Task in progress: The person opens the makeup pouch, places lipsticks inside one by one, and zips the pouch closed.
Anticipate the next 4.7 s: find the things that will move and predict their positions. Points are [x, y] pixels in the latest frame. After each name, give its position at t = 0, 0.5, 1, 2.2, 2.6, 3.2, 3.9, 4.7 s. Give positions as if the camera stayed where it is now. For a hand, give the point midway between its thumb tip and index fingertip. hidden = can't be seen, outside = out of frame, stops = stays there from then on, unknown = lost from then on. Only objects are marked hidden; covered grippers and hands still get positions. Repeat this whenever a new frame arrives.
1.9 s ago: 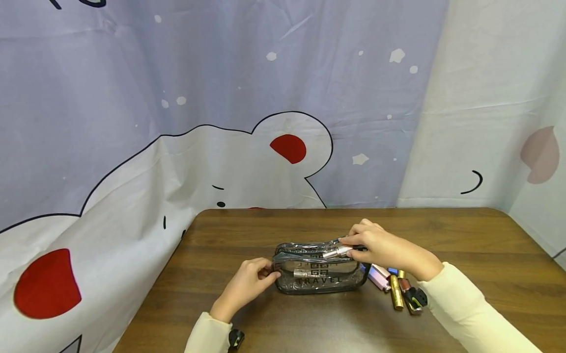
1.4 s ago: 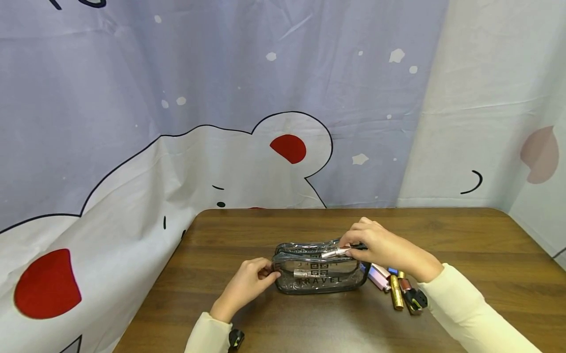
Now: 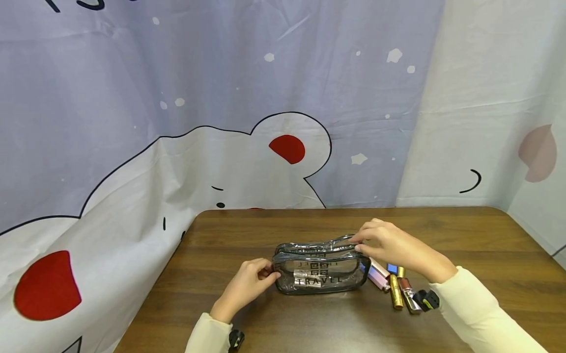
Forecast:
right hand: [352, 244] [369, 237] [381, 252] [376, 268] [378, 269] [379, 271] [380, 271] [378, 265]

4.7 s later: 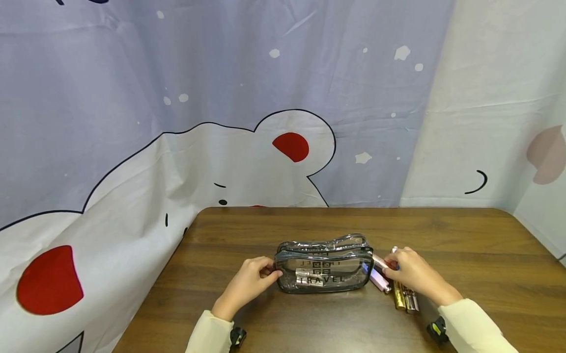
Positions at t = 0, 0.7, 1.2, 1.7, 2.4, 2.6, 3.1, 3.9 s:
red lip gloss with pale pink cap: [383, 265] [385, 252] [386, 244] [387, 236] [370, 232] [364, 233] [349, 241] [341, 246]
right hand: [381, 266] [386, 254] [389, 247] [391, 240] [374, 235] [368, 236] [354, 243] [345, 245]

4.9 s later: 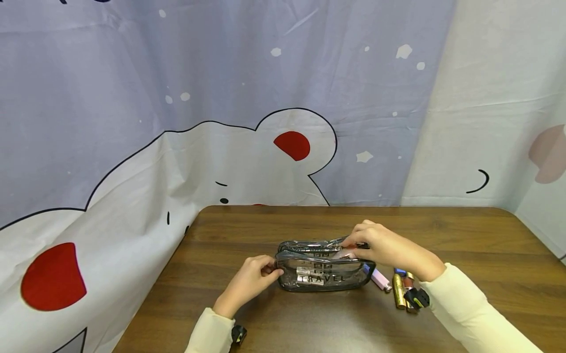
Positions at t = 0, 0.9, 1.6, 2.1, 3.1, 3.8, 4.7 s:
red lip gloss with pale pink cap: [345, 254] [331, 280] stops
right hand: [344, 250] [347, 245] [369, 232] [379, 246] [380, 275] [381, 283] [380, 284]

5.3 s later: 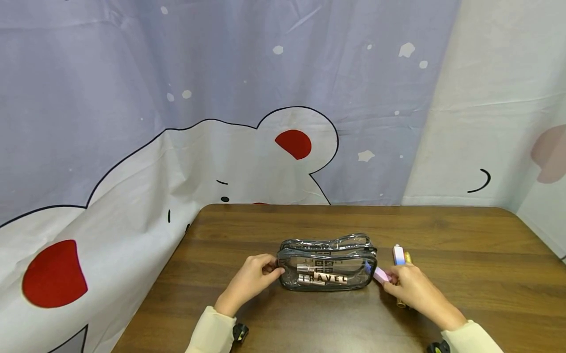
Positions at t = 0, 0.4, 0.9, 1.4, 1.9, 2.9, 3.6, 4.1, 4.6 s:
blue and pink gradient lipstick: [379, 274] [383, 265] [385, 250] [388, 240] [386, 233] [368, 234] [354, 244] [351, 246] [350, 249]
right hand: [382, 279] [384, 271] [390, 257] [393, 248] [391, 242] [376, 236] [362, 240] [359, 241] [357, 243]

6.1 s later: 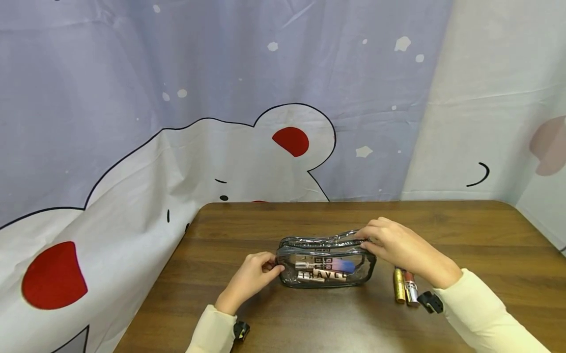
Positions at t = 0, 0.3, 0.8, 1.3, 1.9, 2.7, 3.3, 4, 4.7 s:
right hand: [357, 241] [359, 238] [368, 236] [377, 242] [393, 258] [415, 292] [414, 298] stops

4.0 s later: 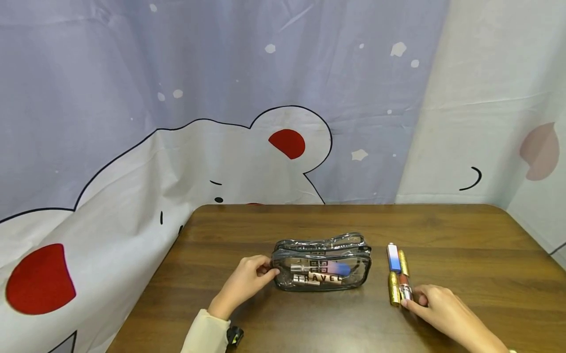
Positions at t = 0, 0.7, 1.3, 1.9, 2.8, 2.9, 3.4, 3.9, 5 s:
red and silver lipstick: [405, 290] [405, 288] [406, 289] [405, 289] [405, 277] [405, 275] [402, 264] [398, 255] [384, 244]
right hand: [409, 300] [409, 300] [410, 300] [411, 298] [410, 282] [410, 281] [409, 271] [403, 263] [390, 250]

